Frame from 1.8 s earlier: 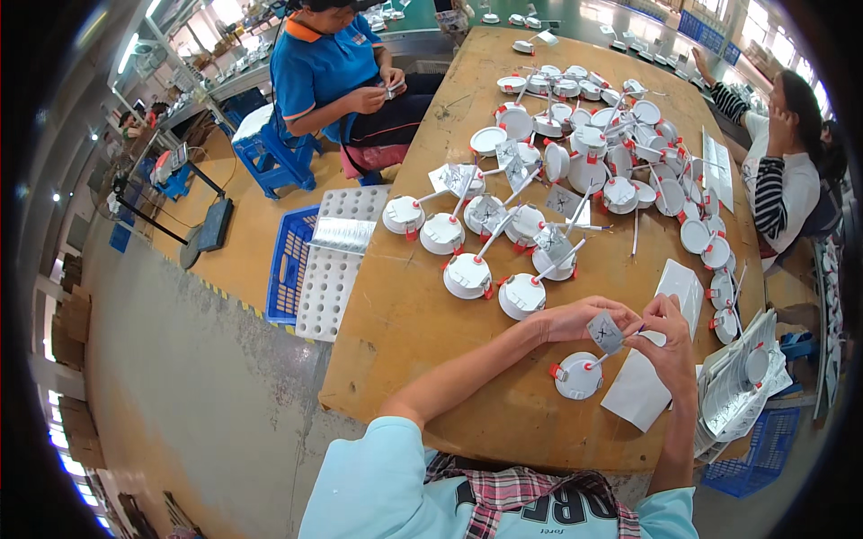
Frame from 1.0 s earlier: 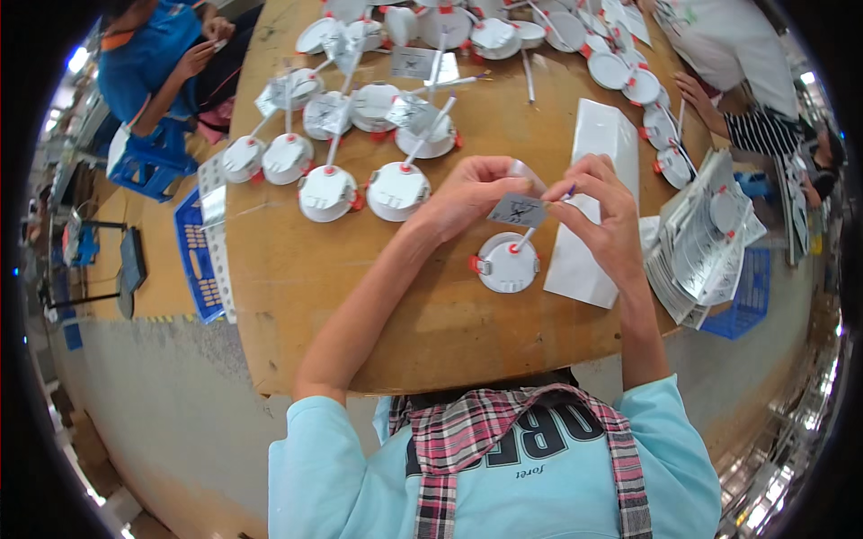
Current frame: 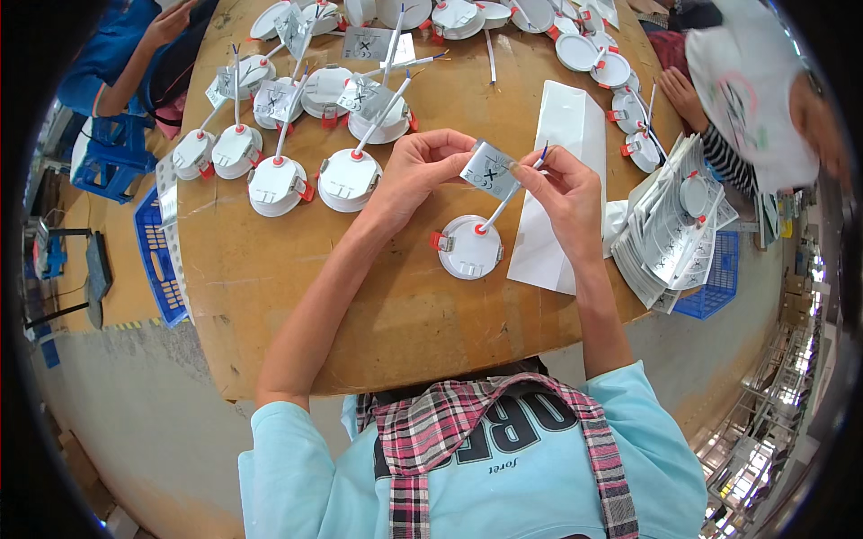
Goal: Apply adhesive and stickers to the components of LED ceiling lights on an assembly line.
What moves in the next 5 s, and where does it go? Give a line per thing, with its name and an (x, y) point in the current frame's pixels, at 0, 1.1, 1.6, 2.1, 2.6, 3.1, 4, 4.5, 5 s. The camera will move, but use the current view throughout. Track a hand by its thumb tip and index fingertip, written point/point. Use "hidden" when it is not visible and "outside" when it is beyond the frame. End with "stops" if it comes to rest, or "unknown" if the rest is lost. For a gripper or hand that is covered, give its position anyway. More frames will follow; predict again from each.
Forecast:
white round LED downlight with red clips and cable: (469, 247) (471, 248) (478, 245) (477, 244) (478, 246) (477, 247) (481, 235) (467, 229) (468, 233)
left hand: (473, 155)/(481, 153) (477, 153)/(492, 152) (477, 148)/(491, 148) (478, 148)/(490, 148) (477, 148)/(490, 148) (477, 149)/(488, 148) (483, 198)/(465, 153) (479, 207)/(476, 200) (481, 209)/(467, 193)
right hand: (517, 170)/(520, 170) (518, 168)/(521, 168) (523, 171)/(525, 167) (524, 171)/(529, 171) (518, 160)/(521, 163) (515, 158)/(518, 162) (515, 172)/(528, 165) (524, 180)/(522, 148) (521, 198)/(516, 174)

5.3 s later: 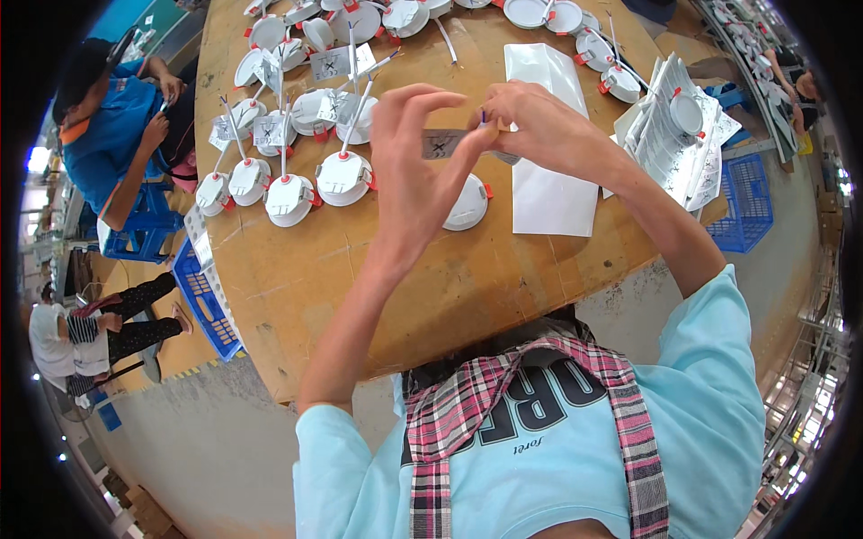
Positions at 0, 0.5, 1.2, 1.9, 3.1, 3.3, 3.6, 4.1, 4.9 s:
silver printed label sticker: (450, 143) (481, 151) (455, 199) (486, 174) (461, 133) stops
white round LED downlight with red clips and cable: (460, 201) (444, 194) (452, 195) (459, 200) stops
left hand: (482, 136)/(447, 102) (481, 113)/(465, 116) (455, 88)/(439, 95) (476, 173)/(465, 167) (446, 123)/(435, 125) (449, 116)/(439, 123) (449, 119)/(437, 127) stops
right hand: (486, 135)/(496, 124) (462, 140)/(453, 103) (491, 179)/(494, 170) (508, 168)/(508, 156) (480, 123)/(480, 119) (482, 124)/(479, 120) (480, 122)/(476, 118) (479, 122)/(474, 117) (496, 120)/(488, 118)

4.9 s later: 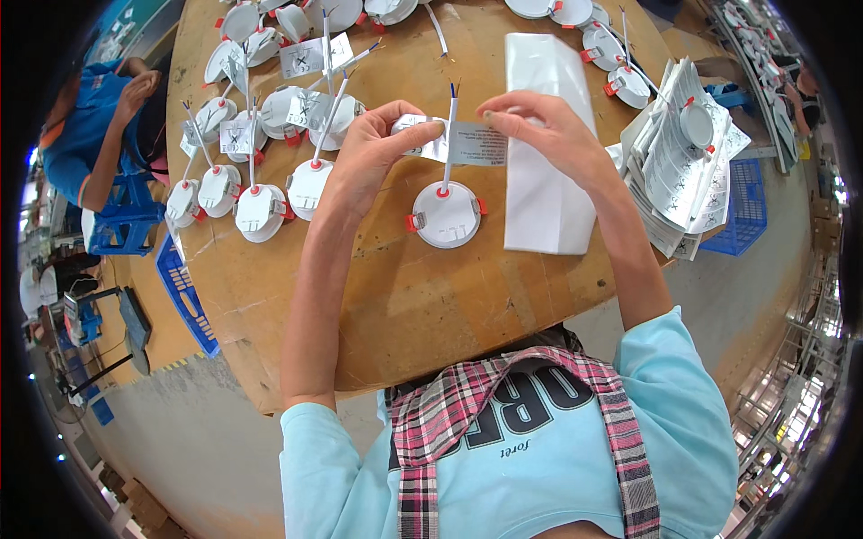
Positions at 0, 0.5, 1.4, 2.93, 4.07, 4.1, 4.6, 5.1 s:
white round LED downlight with red clips and cable: (446, 214) (442, 226) (444, 229) (459, 229) (457, 221) stops
left hand: (436, 127)/(429, 128) (452, 133)/(447, 127) (475, 168)/(431, 115) (444, 153)/(452, 148) (423, 138)/(431, 131) (422, 138)/(429, 131) (425, 139)/(431, 132) (417, 140)/(428, 133)
right hand: (491, 124)/(481, 120) (469, 135)/(480, 134) (486, 147)/(494, 141) (487, 165)/(496, 153) (469, 136)/(473, 132) (468, 136)/(473, 133) (470, 142)/(473, 141) (464, 135)/(473, 133)

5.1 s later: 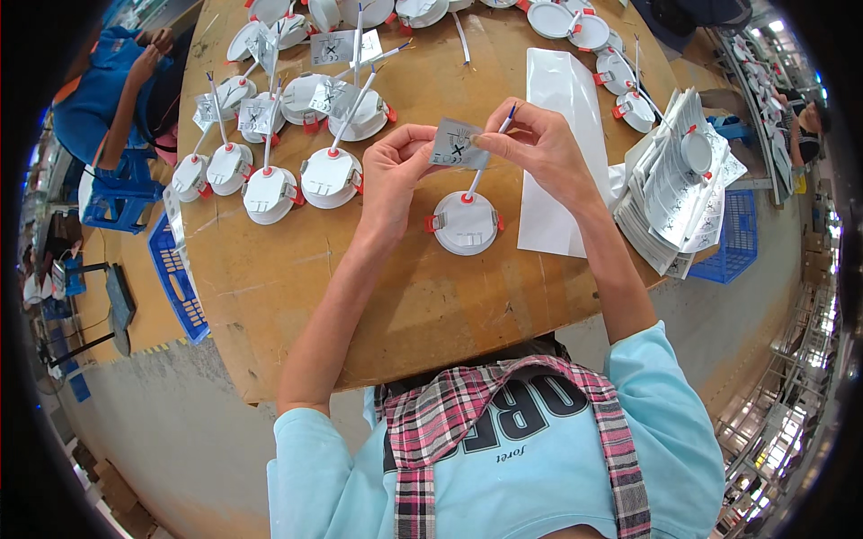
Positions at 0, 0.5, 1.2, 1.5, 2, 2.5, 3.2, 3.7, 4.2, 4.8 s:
silver printed label sticker: (460, 144) (454, 142) (450, 133) (449, 134) (459, 140) (459, 132) (452, 150) (440, 162) (444, 152) (440, 151)
white round LED downlight with red clips and cable: (465, 224) (461, 219) (455, 214) (458, 215) (460, 215) (464, 210) (455, 215) (453, 204) (446, 214) (441, 211)
left hand: (435, 141)/(445, 136) (431, 139)/(439, 132) (433, 138)/(440, 128) (430, 136)/(438, 128) (437, 136)/(443, 133) (442, 135)/(447, 127) (448, 141)/(453, 140) (375, 117)/(425, 91) (473, 128)/(458, 114) (452, 118)/(442, 110)
right hand: (481, 140)/(489, 140) (481, 138)/(482, 137) (470, 140)/(479, 129) (471, 141)/(477, 129) (481, 143)/(486, 132) (479, 136)/(484, 126) (481, 149)/(485, 139) (481, 162)/(478, 143) (458, 149)/(457, 105) (471, 158)/(473, 144)

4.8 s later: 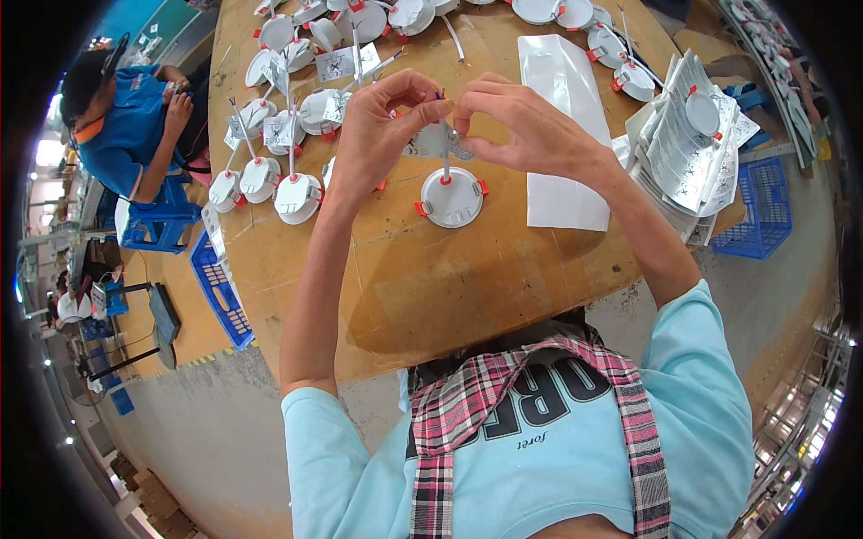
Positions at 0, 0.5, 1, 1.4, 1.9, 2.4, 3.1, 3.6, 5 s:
silver printed label sticker: (440, 141) (451, 169) (480, 192) (483, 199) (478, 163) (470, 150) stops
white round LED downlight with red clips and cable: (450, 197) (494, 210) (466, 214) stops
left hand: (445, 110)/(436, 105) (456, 106)/(445, 100) (423, 112)/(425, 79) (466, 195)/(457, 190) (458, 157)/(449, 158) (457, 139)/(451, 136) (455, 127)/(450, 128) (455, 125)/(449, 132) (457, 131)/(454, 135)
right hand: (469, 144)/(469, 131) (506, 185)/(499, 173) (521, 188)/(524, 173) (517, 194)/(518, 180) (504, 161)/(504, 151) (504, 143)/(506, 143) (501, 138)/(494, 130) unknown

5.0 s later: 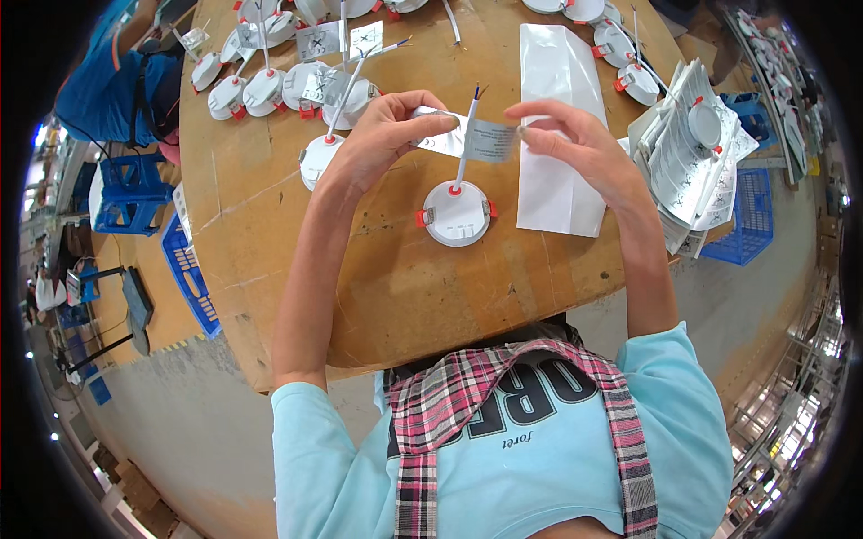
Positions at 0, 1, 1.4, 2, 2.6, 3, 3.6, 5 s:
silver printed label sticker: (465, 136) (470, 131) (472, 167) (467, 148) (458, 142) (488, 146) (464, 207) (456, 144)
white round LED downlight with red clips and cable: (456, 213) (460, 212) (464, 215) (472, 211) (474, 209) (467, 210) (453, 219) (453, 219)
left hand: (449, 120)/(445, 125) (449, 154)/(446, 135) (448, 150)/(468, 121) (478, 134)/(489, 129) (413, 103)/(428, 81) (495, 119)/(480, 113) (434, 92)/(437, 82) (441, 132)/(433, 134)
right hand: (526, 133)/(510, 122) (496, 136)/(500, 134) (494, 161)/(491, 150) (495, 159)/(489, 144) (491, 138)/(493, 122) (489, 142)/(495, 123) (485, 208)/(495, 193) (485, 141)/(480, 131)

